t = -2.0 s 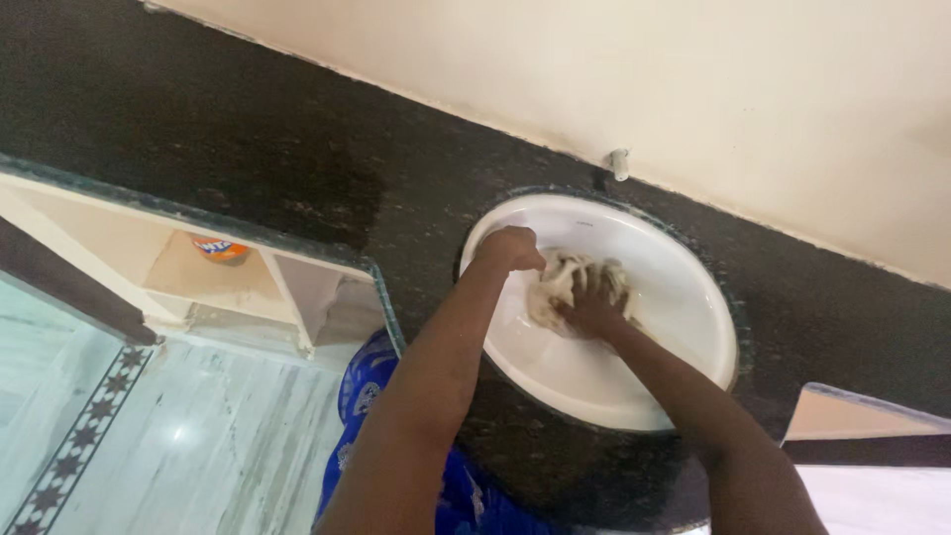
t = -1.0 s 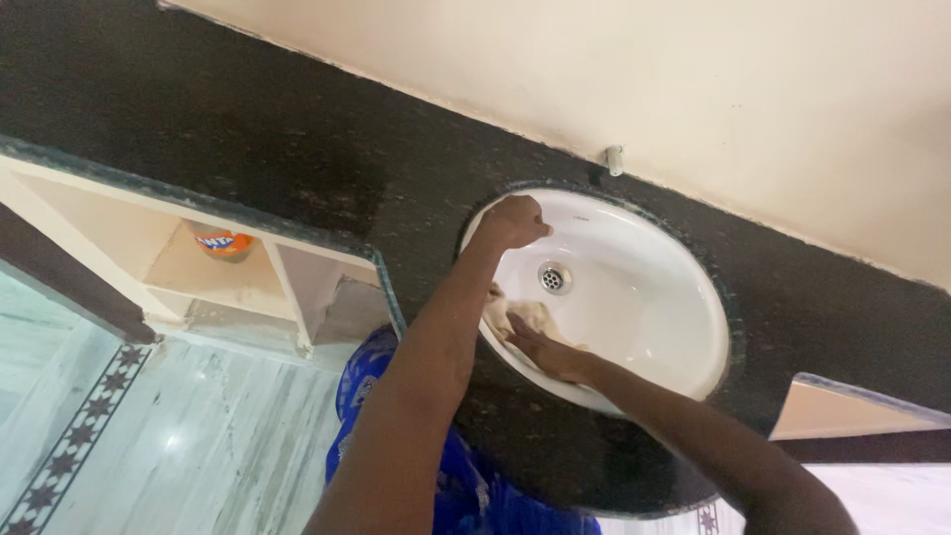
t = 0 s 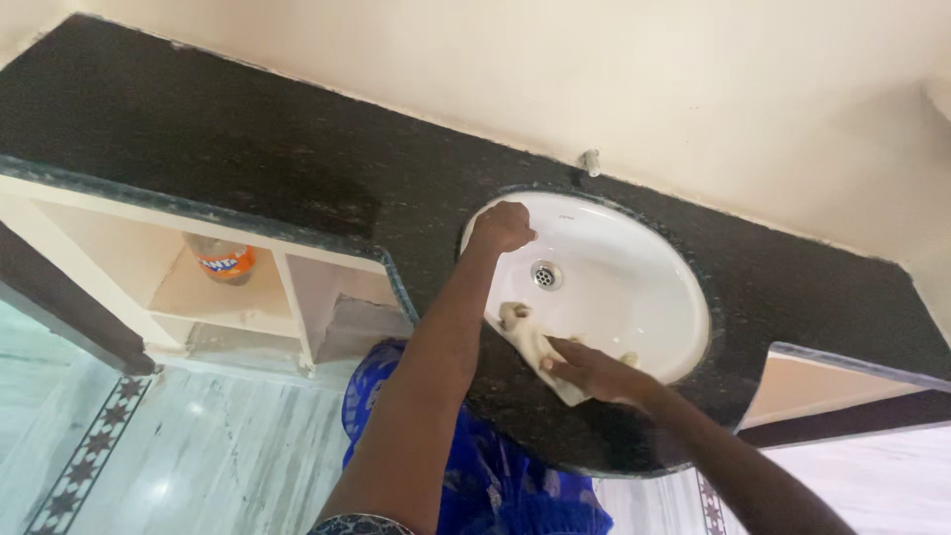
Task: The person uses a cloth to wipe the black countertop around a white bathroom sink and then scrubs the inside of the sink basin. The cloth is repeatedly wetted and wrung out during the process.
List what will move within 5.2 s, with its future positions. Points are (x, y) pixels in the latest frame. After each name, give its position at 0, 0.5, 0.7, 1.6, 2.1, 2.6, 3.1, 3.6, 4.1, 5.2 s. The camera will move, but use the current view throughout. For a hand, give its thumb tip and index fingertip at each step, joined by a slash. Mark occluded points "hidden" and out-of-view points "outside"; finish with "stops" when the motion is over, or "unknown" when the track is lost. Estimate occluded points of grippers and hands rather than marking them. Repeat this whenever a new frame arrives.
cream cleaning cloth: (553, 358) (636, 384) (516, 362) (478, 146) (483, 316) (613, 420) (640, 413) (707, 333) (718, 244) (661, 406)
left hand: (534, 237)/(522, 230) (512, 192)/(506, 194) (478, 160)/(472, 167) (471, 176)/(437, 142) (502, 380)/(454, 308) (625, 434)/(588, 351) (620, 449)/(609, 381) (706, 339)/(697, 296) (722, 244)/(702, 205) (654, 441)/(644, 381)
right hand: (548, 362)/(548, 340) (619, 395)/(621, 371) (521, 391)/(516, 339) (447, 174)/(456, 132) (463, 350)/(469, 291) (633, 375)/(607, 342) (623, 426)/(625, 380) (701, 327)/(702, 298) (721, 225)/(717, 207) (657, 400)/(652, 362)

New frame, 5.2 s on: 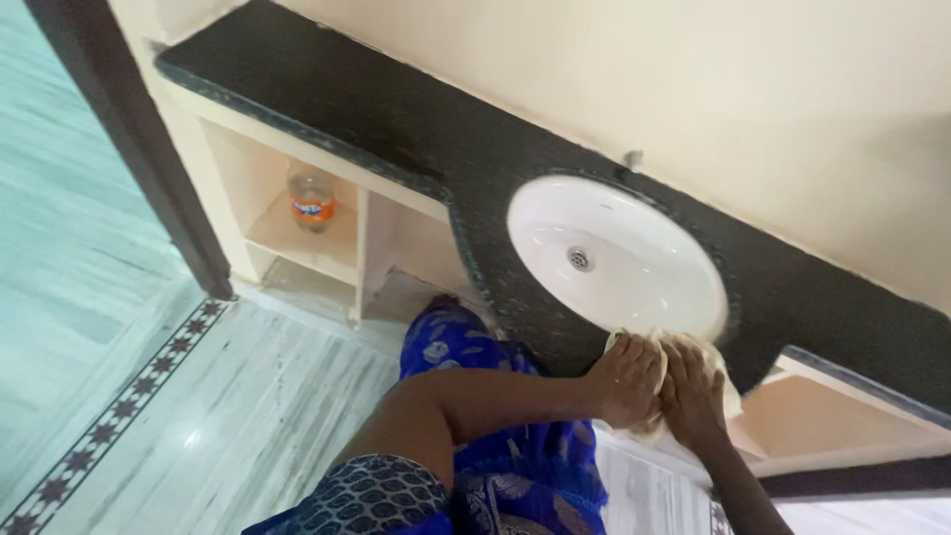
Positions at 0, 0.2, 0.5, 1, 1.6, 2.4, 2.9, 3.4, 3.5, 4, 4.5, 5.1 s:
cream cleaning cloth: (669, 377) (610, 375) (528, 289) (637, 351) (586, 375) (554, 179) (672, 232) (713, 335) (697, 341) (521, 301) (619, 335) (701, 325)
left hand: (657, 403)/(655, 349) (599, 397)/(596, 337) (537, 301)/(532, 242) (637, 342)/(606, 334) (566, 397)/(567, 337) (548, 195)/(538, 154) (648, 242)/(667, 209) (673, 354)/(666, 333) (659, 355)/(645, 338) (520, 323)/(513, 276) (614, 361)/(609, 318) (717, 354)/(682, 330)
right hand: (666, 375)/(667, 343) (598, 372)/(609, 337) (539, 282)/(545, 268) (635, 330)/(629, 330) (567, 370)/(582, 339) (559, 173)/(566, 156) (668, 237)/(689, 219) (681, 348)/(697, 319) (668, 347)/(677, 332) (527, 310)/(539, 302) (627, 341)/(632, 325) (709, 333)/(706, 315)

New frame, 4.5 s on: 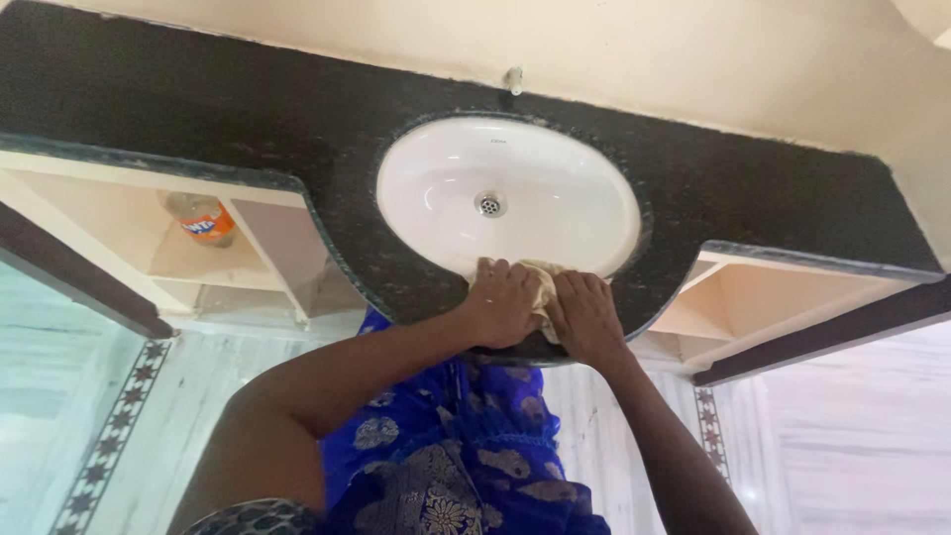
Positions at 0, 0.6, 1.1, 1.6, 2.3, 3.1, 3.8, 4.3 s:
cream cleaning cloth: (541, 294) (641, 250) (585, 303) (475, 308) (620, 315) (401, 204) (402, 146) (398, 232)
left hand: (541, 323)/(530, 276) (657, 282)/(621, 262) (566, 381)/(550, 300) (463, 310)/(465, 267) (621, 318)/(607, 287) (390, 182)/(382, 160) (388, 145)/(381, 129) (394, 231)/(391, 207)
right hand: (547, 301)/(552, 280) (654, 254)/(651, 233) (595, 327)/(600, 289) (460, 315)/(461, 267) (622, 321)/(623, 289) (382, 217)/(382, 185) (391, 143)/(408, 117) (399, 230)/(410, 192)

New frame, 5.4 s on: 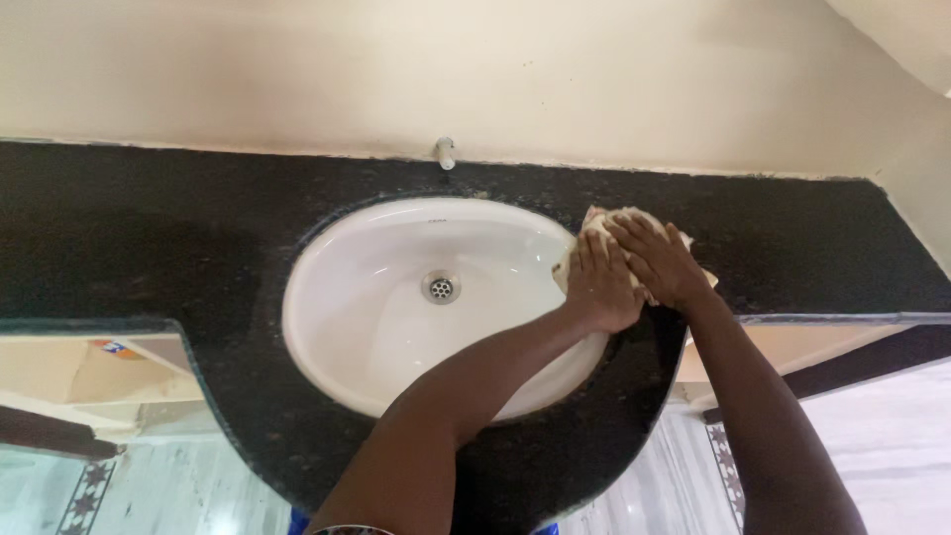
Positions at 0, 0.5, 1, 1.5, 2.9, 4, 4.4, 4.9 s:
cream cleaning cloth: (627, 257) (630, 217) (616, 302) (522, 421) (567, 395) (584, 369) (499, 418) (314, 309)
left hand: (641, 289)/(610, 239) (637, 240)/(614, 194) (626, 345)/(606, 298) (537, 516)/(505, 407) (609, 476)/(559, 371) (600, 422)/(568, 350) (519, 495)/(472, 381) (343, 301)/(296, 256)
right hand: (627, 255)/(614, 225) (633, 212)/(641, 185) (625, 307)/(632, 271) (525, 429)/(539, 375) (581, 408)/(574, 372) (588, 372)/(576, 334) (507, 460)/(502, 381) (322, 323)/(319, 267)

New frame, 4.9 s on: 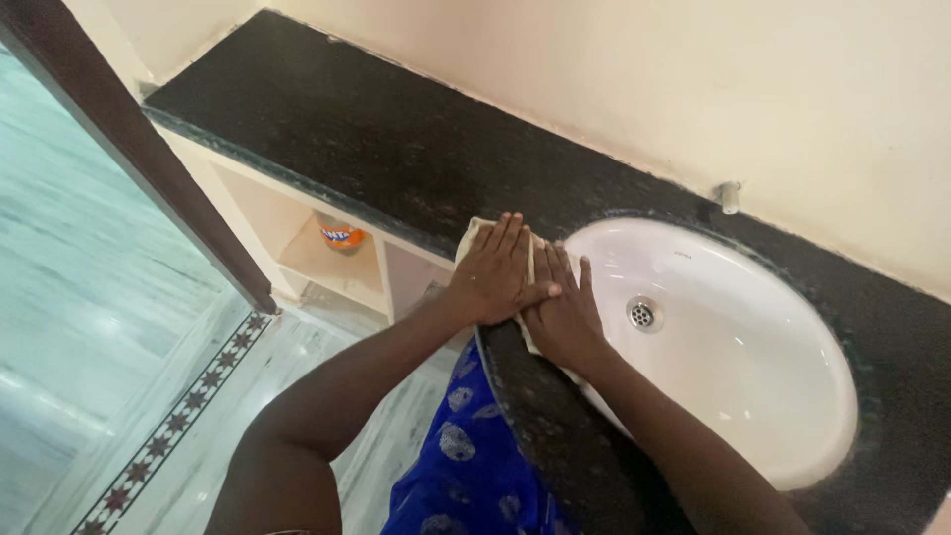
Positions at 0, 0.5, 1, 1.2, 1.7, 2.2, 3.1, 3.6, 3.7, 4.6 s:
cream cleaning cloth: (520, 282) (591, 163) (523, 249) (536, 306) (663, 471) (765, 478) (519, 362) (574, 433) (609, 462) (863, 462)
left hand: (556, 290)/(520, 225) (600, 142)/(560, 118) (544, 235)/(510, 188) (560, 300)/(528, 243) (688, 484)/(651, 392) (803, 503)/(743, 438) (488, 389)/(512, 310) (543, 476)/(591, 401) (602, 505)/(630, 429) (863, 471)/(872, 418)
right hand: (522, 299)/(542, 246) (591, 157)/(589, 126) (528, 248)/(541, 207) (536, 311)/(551, 258) (642, 485)/(669, 424) (759, 495)/(780, 445) (475, 365)/(516, 330) (569, 494)/(583, 450) (599, 514)/(611, 480) (868, 496)/(894, 447)

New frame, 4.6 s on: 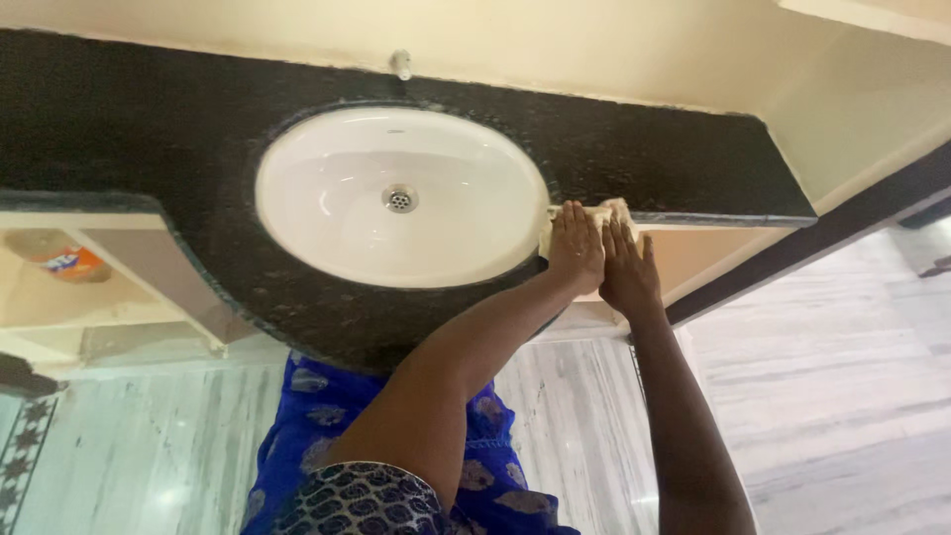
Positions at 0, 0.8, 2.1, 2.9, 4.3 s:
cream cleaning cloth: (594, 245) (375, 331) (251, 112) (374, 321) (585, 154)
left hand: (594, 251)/(586, 211) (394, 364)/(352, 282) (232, 95)/(213, 71) (374, 325)/(344, 279) (618, 179)/(578, 124)
right hand: (608, 267)/(607, 224) (370, 371)/(375, 307) (237, 116)/(246, 75) (379, 337)/(376, 285) (581, 158)/(594, 127)

